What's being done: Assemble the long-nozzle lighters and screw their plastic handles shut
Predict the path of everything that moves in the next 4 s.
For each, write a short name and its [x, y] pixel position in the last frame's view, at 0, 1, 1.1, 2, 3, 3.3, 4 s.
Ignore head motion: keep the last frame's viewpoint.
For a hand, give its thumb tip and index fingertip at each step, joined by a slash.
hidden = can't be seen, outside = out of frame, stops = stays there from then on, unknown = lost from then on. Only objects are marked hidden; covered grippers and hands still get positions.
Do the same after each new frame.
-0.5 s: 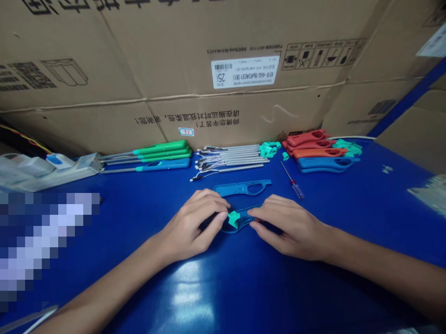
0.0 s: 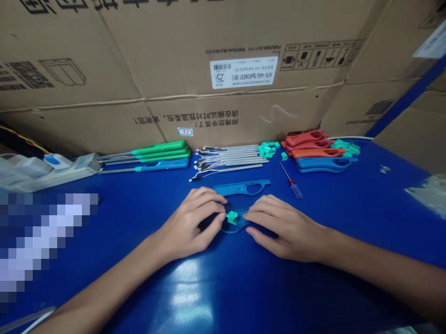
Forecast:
left hand: [223, 215]/[228, 217] [231, 225]/[232, 213] [233, 230]/[233, 215] [228, 221]/[232, 217] [229, 224]/[234, 220] [230, 227]/[243, 219] [230, 227]/[245, 206]
right hand: [251, 229]/[243, 225] [246, 220]/[250, 228] [245, 221]/[250, 231] [243, 228]/[241, 226] [246, 224]/[233, 210] [244, 228]/[233, 216] [248, 216]/[241, 220]

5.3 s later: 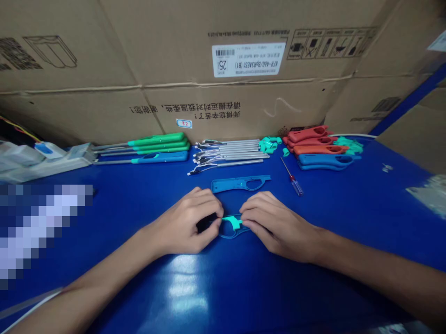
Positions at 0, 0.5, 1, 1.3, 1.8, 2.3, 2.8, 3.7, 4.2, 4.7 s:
left hand: [218, 220]/[222, 223] [218, 220]/[221, 225] [217, 220]/[220, 225] [217, 219]/[219, 224] [217, 219]/[219, 225] [226, 225]/[224, 222] [228, 227]/[226, 223] [229, 239]/[229, 222] [229, 239]/[229, 222] [232, 242]/[229, 222]

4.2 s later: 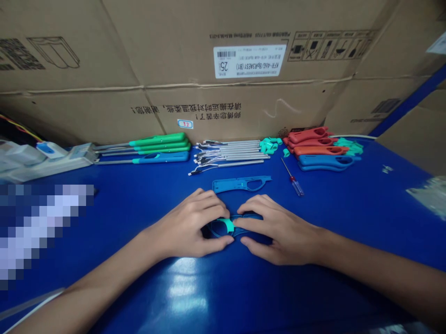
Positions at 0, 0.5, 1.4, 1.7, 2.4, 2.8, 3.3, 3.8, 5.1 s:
mint green plastic trigger: [229, 225] [228, 227] [229, 224] [229, 223] [234, 232] [231, 227] [237, 228] [239, 228] [241, 226]
blue plastic handle half-shell: [241, 230] [240, 230] [242, 229] [240, 228] [245, 232] [242, 229] [248, 226] [250, 230] [252, 225]
metal nozzle tube with wires and igniter: [230, 164] [230, 164] [230, 164] [230, 164] [224, 165] [225, 169] [229, 166] [258, 179] [219, 193]
left hand: [230, 239]/[229, 222] [232, 242]/[229, 222] [231, 238]/[232, 220] [230, 236]/[233, 219] [236, 246]/[238, 224] [233, 243]/[235, 222] [237, 240]/[241, 223] [231, 226]/[235, 215] [212, 198]/[218, 192]
right hand: [244, 240]/[232, 229] [244, 239]/[232, 231] [244, 239]/[234, 229] [244, 241]/[232, 230] [241, 166]/[242, 170] [246, 167]/[238, 168] [258, 161]/[246, 165] [274, 180]/[265, 179] [260, 202]/[252, 198]

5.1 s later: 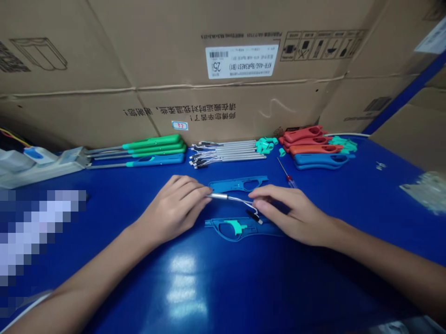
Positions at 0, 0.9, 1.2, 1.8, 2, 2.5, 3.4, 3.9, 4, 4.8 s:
metal nozzle tube with wires and igniter: [215, 196] [208, 201] [207, 204] [204, 205] [205, 209] [206, 218] [203, 226] [203, 227] [202, 228] [200, 233]
left hand: [208, 200]/[214, 195] [207, 205]/[206, 201] [209, 205]/[211, 201] [211, 208]/[216, 204] [216, 212]/[221, 207] [220, 217]/[226, 212] [222, 226]/[226, 223] [220, 227]/[225, 225] [219, 227]/[223, 226] [202, 235]/[200, 236]
right hand: [257, 204]/[248, 200] [259, 214]/[247, 202] [258, 212]/[246, 205] [258, 215]/[246, 205] [257, 215]/[245, 206] [256, 215]/[245, 208] [258, 214]/[247, 212] [256, 217]/[248, 214] [256, 218]/[248, 215] [254, 228]/[251, 234]

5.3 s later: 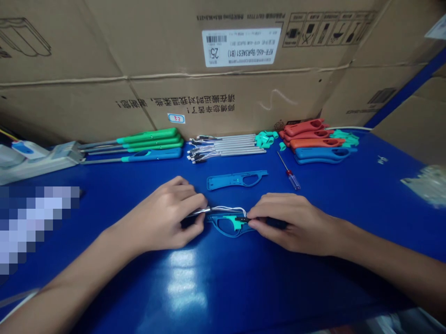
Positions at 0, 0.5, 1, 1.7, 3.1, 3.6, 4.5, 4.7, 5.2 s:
mint green plastic trigger: [236, 223] [236, 223] [238, 222] [235, 223] [232, 222] [231, 225] [227, 225] stops
metal nozzle tube with wires and igniter: [198, 212] [208, 206] [212, 207] [212, 206] [212, 205] [212, 204] [212, 210] [210, 213] [210, 213]
left hand: [204, 212]/[203, 215] [209, 207]/[215, 208] [237, 235]/[238, 218] [233, 231]/[232, 221] [229, 228]/[231, 221] [227, 230]/[230, 223] [225, 231]/[227, 222] [221, 235]/[224, 224] [221, 235]/[226, 226]
right hand: [253, 223]/[248, 226] [257, 219]/[250, 222] [260, 220]/[248, 222] [260, 217]/[249, 221] [260, 213]/[254, 217] [265, 213]/[257, 218] [265, 217]/[259, 224] [266, 219]/[258, 225] [260, 222]/[255, 229]

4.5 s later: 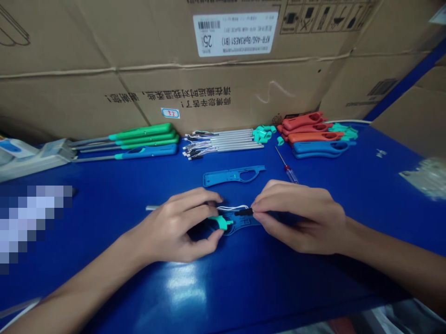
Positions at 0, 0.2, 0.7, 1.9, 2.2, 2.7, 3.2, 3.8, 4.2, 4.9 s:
left hand: [221, 228]/[222, 219] [217, 232]/[220, 221] [217, 232]/[222, 223] [226, 229]/[229, 219] [227, 226]/[228, 217] [229, 227]/[223, 221] [223, 221]/[223, 220] [217, 217]/[221, 220] stops
right hand: [261, 214]/[254, 221] [262, 216]/[253, 222] [256, 218]/[251, 225] stops

